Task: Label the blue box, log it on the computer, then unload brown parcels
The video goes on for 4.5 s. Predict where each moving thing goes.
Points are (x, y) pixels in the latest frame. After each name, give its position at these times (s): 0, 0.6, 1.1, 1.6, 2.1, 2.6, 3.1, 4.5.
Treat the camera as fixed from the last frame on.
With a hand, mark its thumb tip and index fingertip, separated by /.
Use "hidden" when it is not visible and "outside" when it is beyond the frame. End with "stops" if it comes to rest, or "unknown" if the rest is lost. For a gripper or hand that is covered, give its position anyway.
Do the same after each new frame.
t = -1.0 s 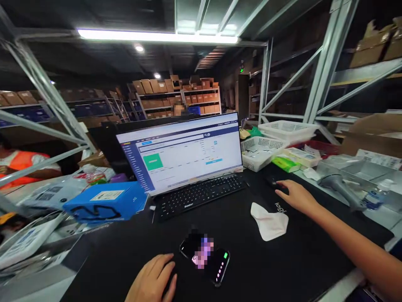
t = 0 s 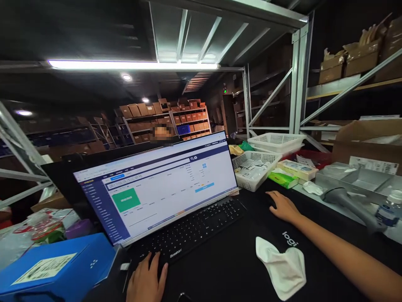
white tissue: (281, 266) (281, 266) (281, 266) (281, 266) (281, 266) (281, 266) (306, 212) (308, 222)
left hand: (162, 262)/(157, 253) (165, 263)/(156, 253) (165, 263)/(156, 253) (164, 263)/(156, 253) (166, 263)/(160, 252) (164, 262)/(160, 253) (162, 263)/(161, 253) (167, 259)/(168, 249)
right hand: (271, 206)/(264, 193) (271, 206)/(264, 196) (271, 206)/(264, 196) (270, 205)/(263, 196) (270, 206)/(263, 198) (267, 212)/(261, 202) (293, 212)/(286, 208) (184, 243)/(184, 243)

